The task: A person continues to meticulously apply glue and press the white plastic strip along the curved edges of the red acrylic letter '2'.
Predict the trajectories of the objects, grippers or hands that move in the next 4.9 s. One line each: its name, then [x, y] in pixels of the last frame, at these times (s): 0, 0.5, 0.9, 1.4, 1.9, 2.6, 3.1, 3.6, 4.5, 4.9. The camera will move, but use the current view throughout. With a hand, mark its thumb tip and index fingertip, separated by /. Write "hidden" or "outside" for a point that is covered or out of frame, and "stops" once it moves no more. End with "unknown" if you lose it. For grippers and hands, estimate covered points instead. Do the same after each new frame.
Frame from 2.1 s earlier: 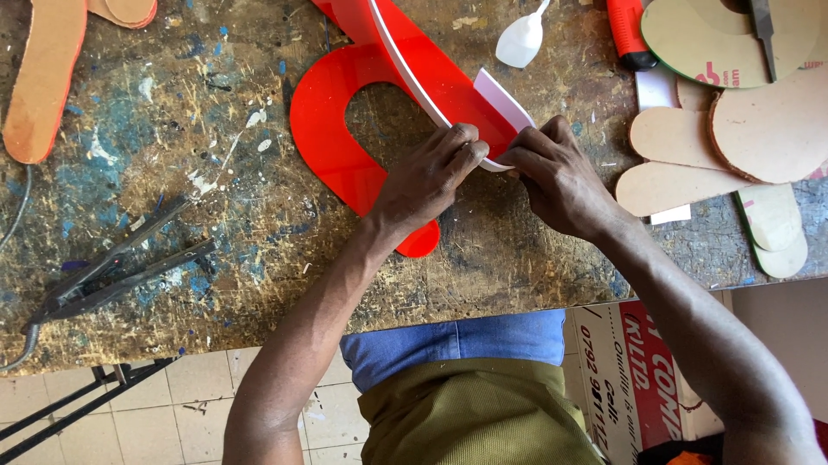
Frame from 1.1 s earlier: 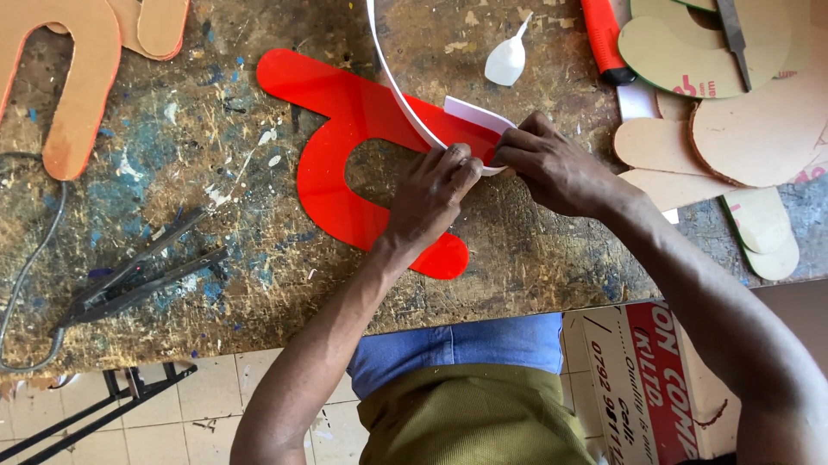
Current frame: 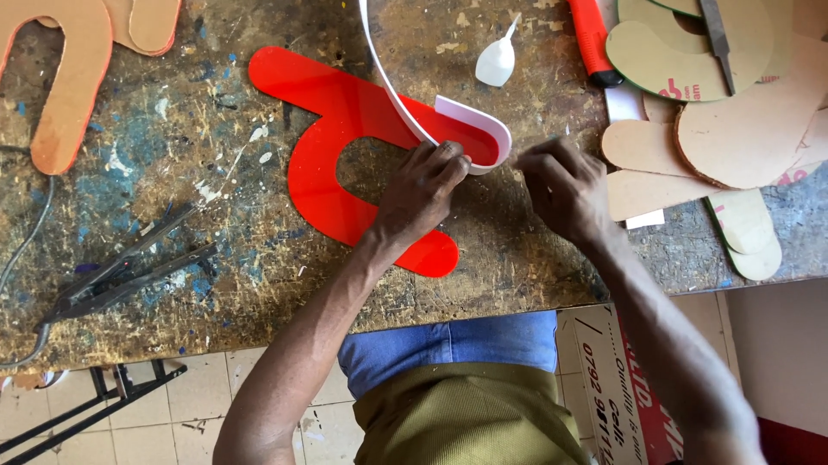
small white glue bottle: [495, 62] [495, 62] [495, 62] [541, 41] [513, 78] [505, 94] [491, 93] [505, 107] [506, 70] [512, 75]
right hand: [528, 165]/[513, 169] [516, 188]/[499, 180] [544, 104]/[556, 64] [518, 49]/outside [505, 85]/[515, 56] [486, 104]/[488, 70] [477, 97]/[474, 77] [488, 118]/[488, 87] [497, 87]/[515, 53] [526, 122]/[516, 116]

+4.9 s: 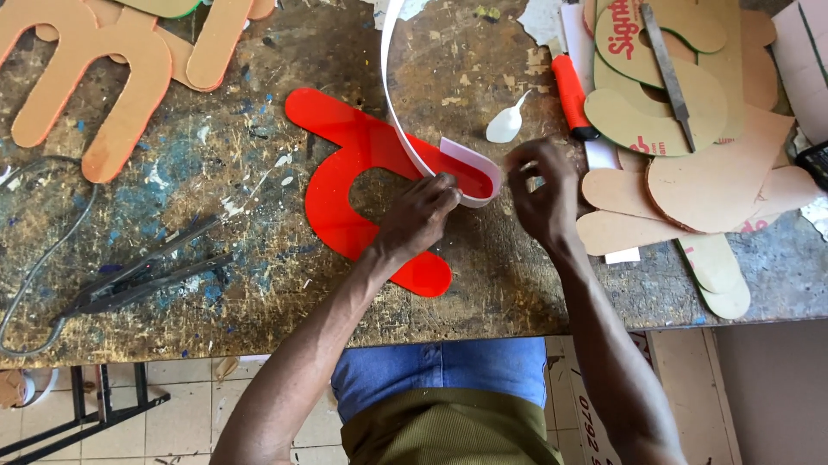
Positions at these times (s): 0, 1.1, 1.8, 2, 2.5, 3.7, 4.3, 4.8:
red acrylic letter: [367, 152] [365, 155] [390, 132] [387, 139] [384, 178] [384, 186] stops
white plastic strip: [406, 145] [412, 150] [413, 122] [407, 128] [382, 152] [380, 162] [385, 156] [387, 156]
left hand: [448, 198]/[453, 206] [449, 198]/[468, 197] [453, 190]/[445, 171] [454, 196]/[442, 180] [445, 201]/[456, 199] [448, 202]/[473, 198] [463, 204]/[466, 207] [467, 203]/[464, 206]
right hand: [517, 165]/[508, 159] [468, 208]/[477, 146] [469, 217]/[497, 161] [475, 214]/[497, 161] [500, 216]/[498, 155] [506, 214]/[496, 154] [510, 196]/[499, 164] [504, 198]/[495, 156]

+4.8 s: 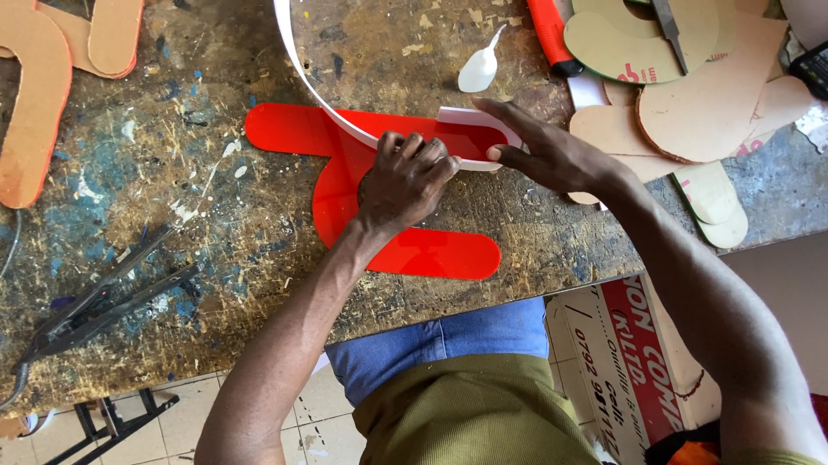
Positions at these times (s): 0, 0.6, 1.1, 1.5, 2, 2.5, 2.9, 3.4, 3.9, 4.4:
right hand: [490, 157]/[473, 109] [482, 177]/[482, 99] [485, 177]/[481, 105] [482, 176]/[482, 97] [486, 163]/[474, 102] [478, 167]/[481, 100] [477, 167]/[477, 106] [481, 176]/[491, 98] [467, 170]/[462, 129] [508, 170]/[470, 120]

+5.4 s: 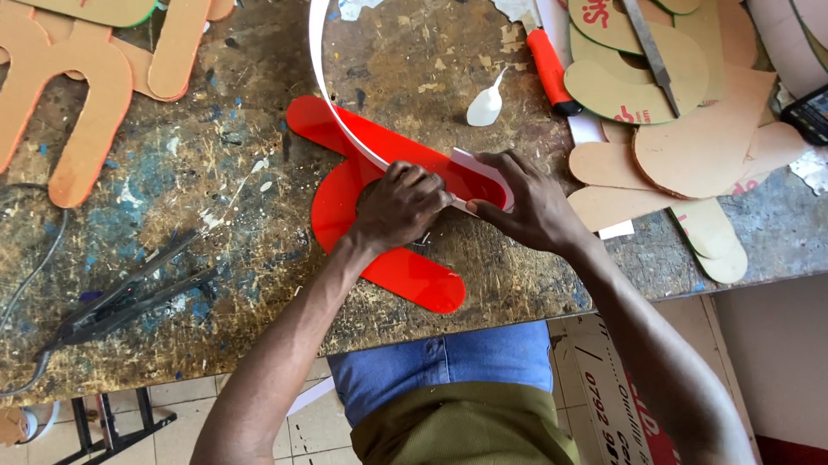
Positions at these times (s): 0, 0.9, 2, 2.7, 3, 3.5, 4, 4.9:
red acrylic letter: [362, 172] [374, 166] [374, 161] [374, 161] [374, 160] [374, 161] [377, 156] [371, 169]
small white glue bottle: [485, 106] [484, 93] [451, 134] [452, 135] [454, 133] [456, 132] [455, 129] [486, 86]
right hand: [471, 209]/[477, 160] [472, 101]/[486, 73] [440, 145]/[441, 123] [442, 147]/[446, 130] [443, 141]/[447, 130] [441, 137]/[449, 135] [444, 141]/[448, 131] [474, 99]/[476, 71]

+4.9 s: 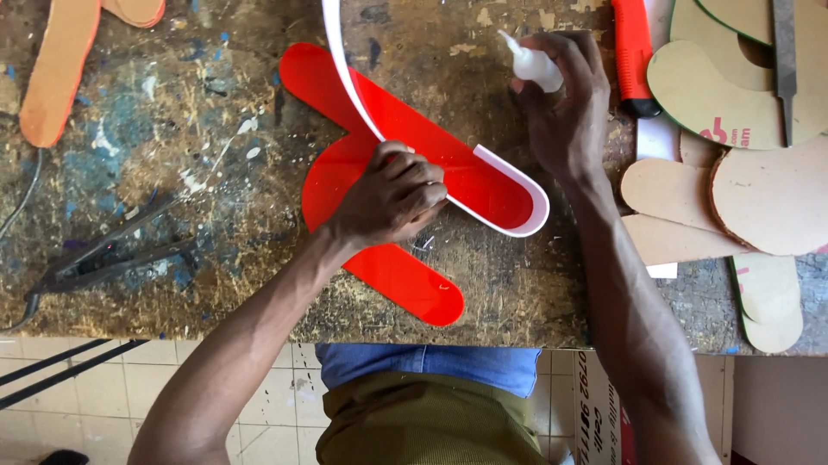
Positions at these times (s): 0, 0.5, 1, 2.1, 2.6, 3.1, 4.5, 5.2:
red acrylic letter: [375, 152] [374, 153] [361, 160] [359, 156] [361, 156] [367, 153] [386, 146] [386, 139]
white plastic strip: [366, 118] [364, 121] [357, 127] [359, 127] [365, 131] [342, 115] [373, 104] [376, 100]
small white glue bottle: [537, 68] [554, 55] [550, 60] [550, 60] [550, 60] [550, 60] [550, 60] [536, 15]
left hand: [442, 192]/[443, 191] [446, 194]/[440, 192] [445, 196]/[424, 207] [435, 193]/[435, 202] [441, 190]/[438, 198] [417, 177]/[412, 174] [424, 172]/[409, 169] [399, 157]/[414, 172]
right hand: [519, 80]/[528, 45] [532, 78]/[570, 32] [470, 225]/[464, 168] [455, 212]/[452, 154] [463, 216]/[479, 141] [458, 210]/[475, 139] [471, 236]/[479, 189] [506, 14]/[553, 1]

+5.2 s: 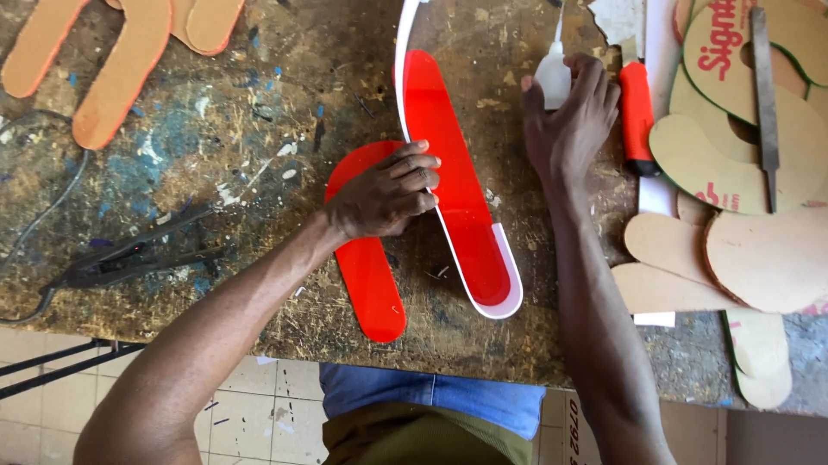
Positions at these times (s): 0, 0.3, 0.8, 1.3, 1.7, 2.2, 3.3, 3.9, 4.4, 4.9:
red acrylic letter: [411, 171] [410, 168] [415, 170] [413, 169] [414, 167] [413, 166] [405, 168] [396, 182] stops
small white glue bottle: [552, 79] [535, 89] [498, 170] [484, 172] [482, 171] [480, 180] [545, 129] [562, 131] stops
left hand: [421, 188]/[435, 202] [420, 188]/[429, 202] [425, 206]/[424, 207] [424, 192]/[429, 201] [424, 191]/[427, 202] [429, 193]/[429, 201] [410, 183]/[430, 197] [431, 198]/[429, 207] [436, 203]/[424, 207] [441, 206]/[430, 205]
right hand: [526, 76]/[568, 69] [521, 96]/[545, 72] [477, 175]/[490, 160] [457, 179]/[473, 161] [460, 178]/[475, 160] [456, 190]/[468, 174] [531, 136]/[549, 110] [553, 181]/[563, 160] [444, 233]/[451, 209] [444, 223]/[452, 219]

